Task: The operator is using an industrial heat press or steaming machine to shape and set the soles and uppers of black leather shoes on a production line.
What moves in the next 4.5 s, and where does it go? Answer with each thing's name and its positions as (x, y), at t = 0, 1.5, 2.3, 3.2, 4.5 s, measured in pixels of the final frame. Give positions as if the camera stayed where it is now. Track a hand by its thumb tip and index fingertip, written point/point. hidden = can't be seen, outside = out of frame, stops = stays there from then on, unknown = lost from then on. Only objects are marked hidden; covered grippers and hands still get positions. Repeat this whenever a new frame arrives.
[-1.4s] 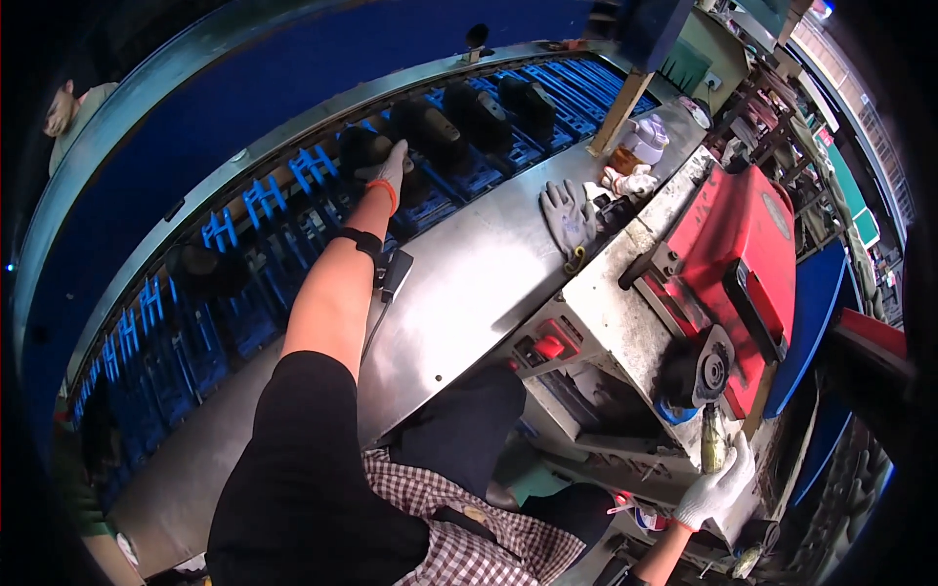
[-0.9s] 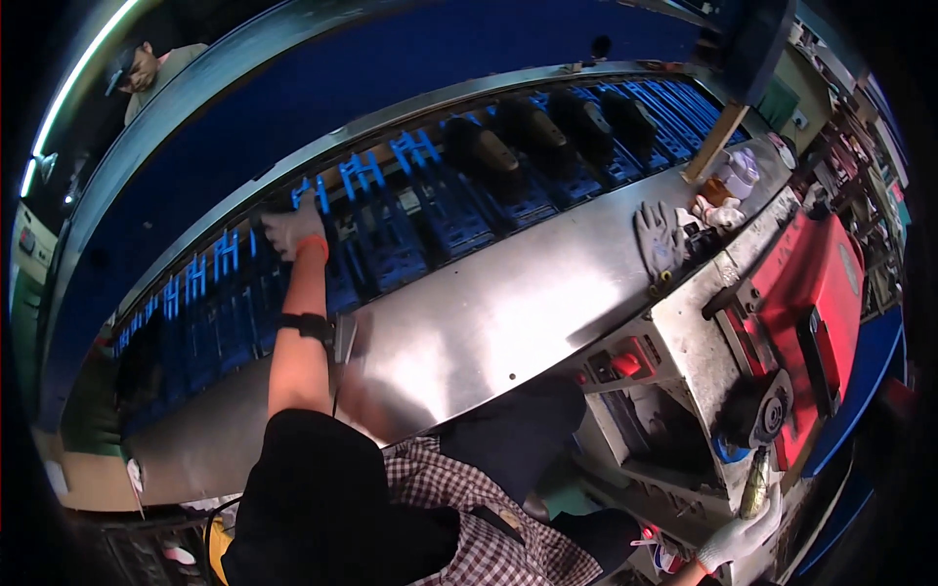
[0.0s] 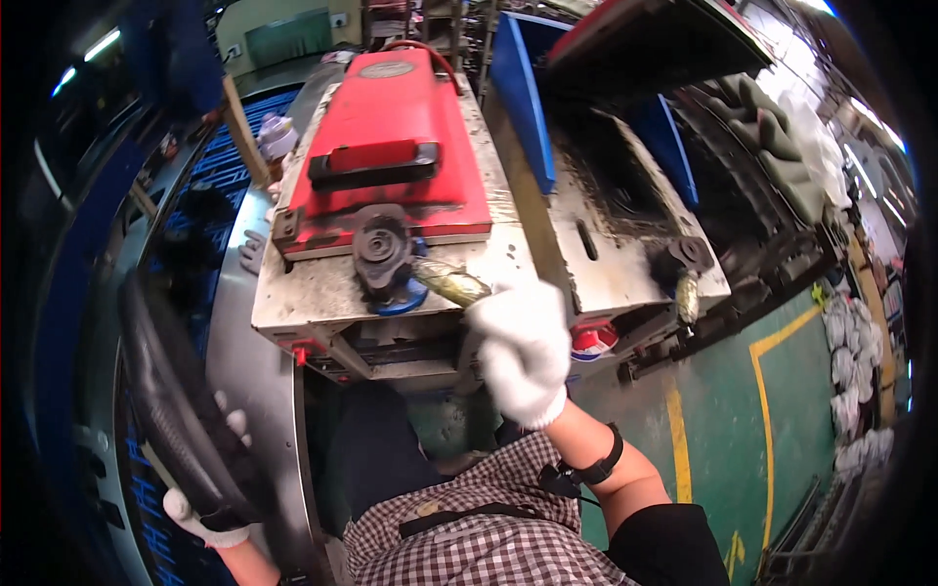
black leather shoe on green last: (183, 410) (634, 173) hidden hidden hidden
red press lid with black handle: (660, 29) (672, 21) (643, 124) (604, 138) (630, 144)
black cam latch with tape-wrapped lever: (687, 275) (687, 275) (687, 275) (682, 268) (712, 267)
left hand: (180, 498)/(184, 397) outside (673, 178)/(679, 130) (726, 319)/(715, 305) (437, 193)/(406, 200)
right hand: (491, 342)/(477, 317) (628, 142)/(637, 136) (708, 89)/(693, 90) (663, 193)/(658, 202) (419, 270)/(414, 231)

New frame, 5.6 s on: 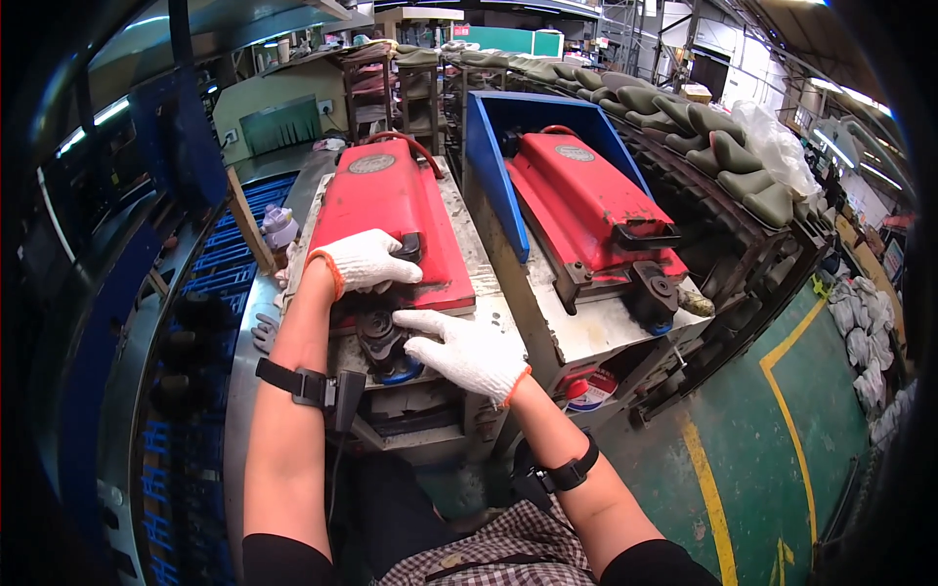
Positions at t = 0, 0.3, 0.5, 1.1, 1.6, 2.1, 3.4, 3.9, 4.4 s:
black cam latch with tape-wrapped lever: (402, 341) (402, 336) (398, 336) (402, 334) (404, 333) (402, 334) (400, 335) (386, 353) (364, 354)
right hand: (411, 345)/(404, 317) (413, 346)/(406, 318) (411, 346)/(407, 318) (415, 345)/(407, 317) (416, 345)/(409, 317) (416, 346)/(409, 317) (418, 343)/(407, 321) (393, 379)/(380, 355) (339, 397)/(347, 347)

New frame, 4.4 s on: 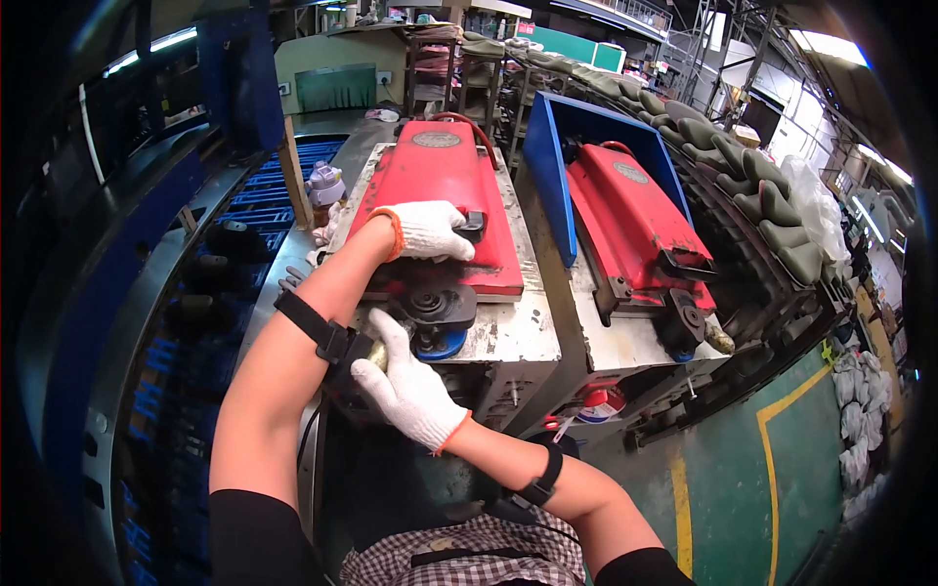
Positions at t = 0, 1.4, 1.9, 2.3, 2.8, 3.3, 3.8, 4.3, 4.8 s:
black leather shoe on green last: hidden (435, 206) (240, 325) (174, 349) (194, 334) stops
black leather shoe on green last: hidden (127, 473) (127, 473) (127, 473) (133, 485) (145, 463) (148, 461) (159, 455) (165, 433)
red press lid with black handle: (437, 190) (459, 92) stops
black cam latch with tape-wrapped lever: (405, 325) (440, 323) stops
left hand: (472, 255)/(449, 253) (330, 250)/(343, 241) (222, 316)/(230, 319) (174, 325)/(184, 333) (131, 433)/(108, 453) (166, 470)/(155, 438) (148, 441)/(137, 431) (136, 428)/(160, 454) (154, 436)/(165, 421)
right hand: (372, 364)/(387, 315) (450, 174)/(436, 183) (426, 258)/(428, 210) (571, 246)/(560, 221) (550, 265)/(550, 240) (536, 270)/(529, 250) (582, 285)/(575, 265) (583, 295)/(575, 273) (515, 281)/(498, 255)

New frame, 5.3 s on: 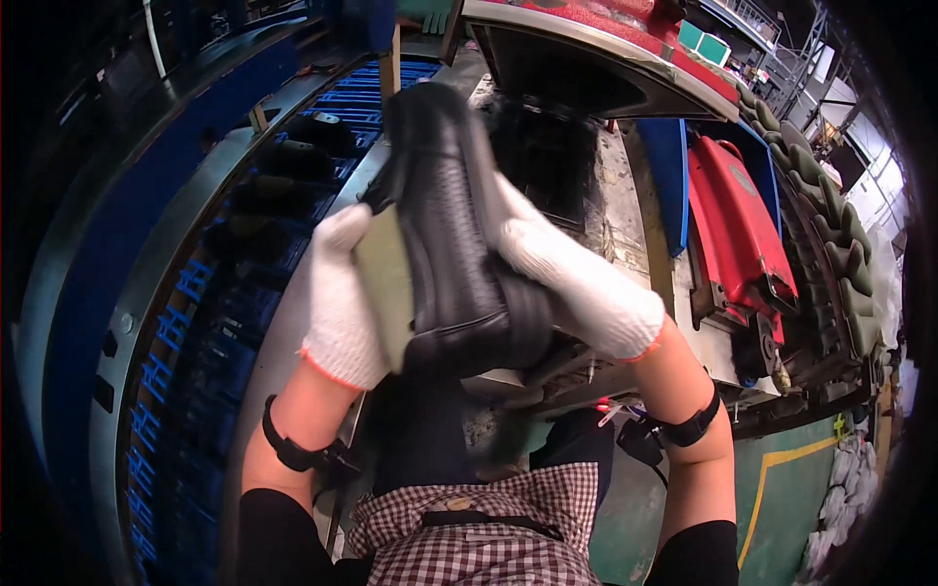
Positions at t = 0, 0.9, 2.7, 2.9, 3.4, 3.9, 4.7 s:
black leather shoe on green last: hidden hidden hidden hidden hidden (737, 261) (715, 300)
black leather shoe on green last: (444, 234) (539, 156) hidden hidden hidden hidden hidden
red press lid with black handle: (601, 41) (623, 54) (562, 143) (552, 145) stops
red press lid with black handle: (736, 220) (736, 220) (736, 220) (736, 220) (770, 225) (828, 185) (769, 137)
left hand: (352, 199)/(438, 194) outside (625, 196)/(620, 157) (713, 280)/(729, 247) (764, 311)/(808, 286) (847, 196)/(854, 166) (737, 379)/(704, 302)
right hand: (511, 223)/(461, 160) (509, 144)/(542, 121) (782, 356)/(790, 344) (779, 367)/(781, 360) (784, 361)/(793, 344) (726, 260)/(747, 239) (772, 370)/(741, 328)

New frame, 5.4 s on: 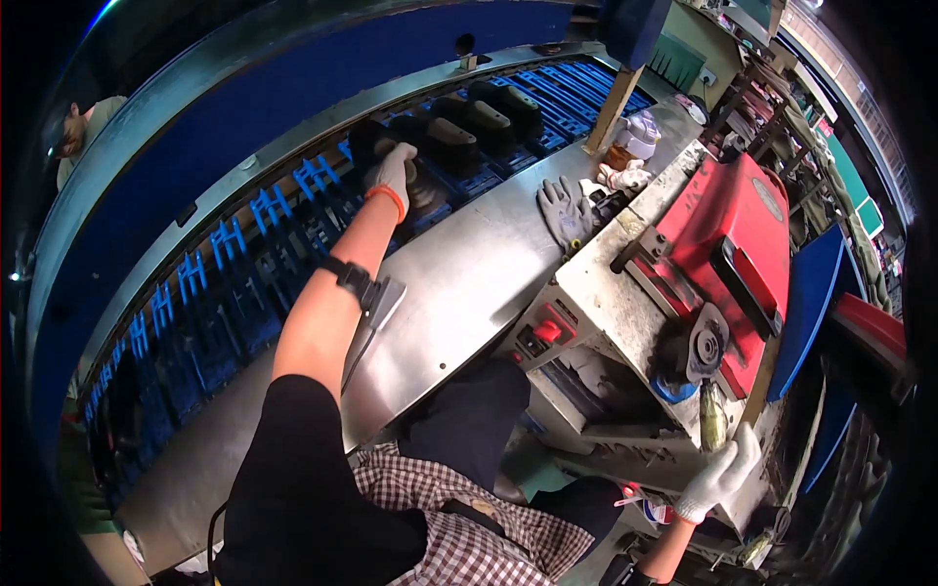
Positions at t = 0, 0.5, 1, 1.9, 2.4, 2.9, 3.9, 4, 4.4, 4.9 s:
black leather shoe on green last: hidden hidden hidden (218, 273) (218, 273) (178, 276) (797, 479) (790, 492) (821, 434) (801, 422)
red press lid with black handle: (872, 330) (872, 330) (872, 330) (872, 330) (872, 330) (872, 330) (872, 330) (872, 330) (872, 330) (885, 368)
black cam latch with tape-wrapped lever: (708, 381) (711, 382) (703, 381) (713, 372) (710, 373) (697, 356) (716, 383) stops
left hand: (414, 145)/(410, 150) (413, 166)/(379, 172) (662, 305)/(683, 273) (748, 332)/(737, 306) (273, 206)/(259, 251) (194, 218)/(196, 242) (694, 490)/(696, 405) (736, 503)/(743, 411) unknown
right hand: (735, 447)/(746, 427) (723, 439)/(734, 422) (720, 434)/(727, 420) (710, 381)/(718, 360) (720, 387)/(723, 366) (707, 373)/(707, 354) (726, 519)/(763, 429) (775, 530)/(792, 454) (830, 430)/(840, 416) (797, 416)/(813, 399)

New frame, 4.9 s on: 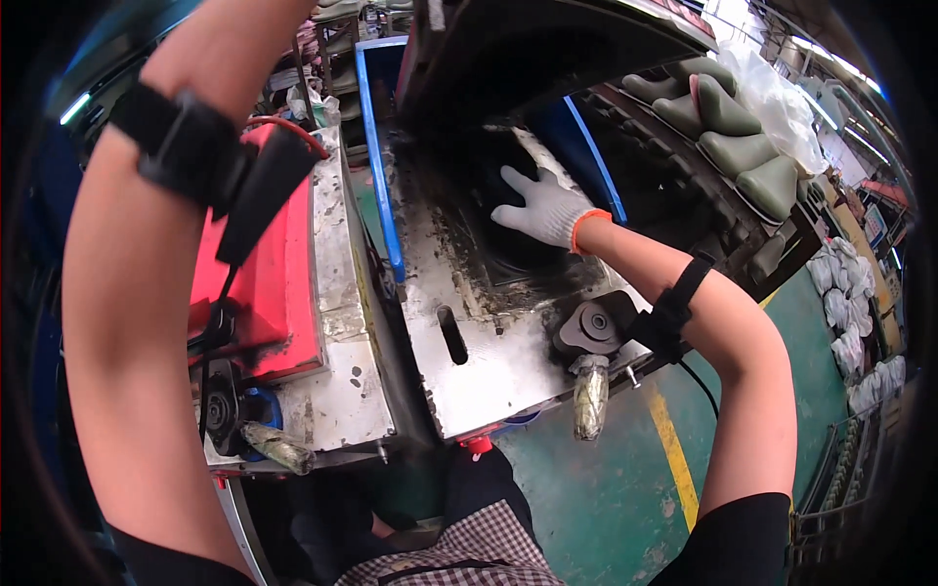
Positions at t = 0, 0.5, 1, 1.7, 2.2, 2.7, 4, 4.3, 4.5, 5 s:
red press lid with black handle: (550, 37) (612, 86) (525, 200) (502, 194) (516, 205) (520, 248) stops
black cam latch with tape-wrapped lever: (594, 359) (594, 359) (602, 355) (617, 353) (622, 308) (616, 296) stops
left hand: outside (629, 21)/outside (546, 292)/(583, 242) (543, 295)/(583, 250) (555, 311)/(580, 243) (191, 328)/(191, 309) (245, 303)/(228, 293) stops
right hand: (499, 218)/(511, 172) (563, 347)/(563, 288) (578, 407)/(564, 399) (638, 383)/(633, 370) (648, 275)/(640, 263) (640, 270)/(636, 258) (643, 278)/(642, 285) stops

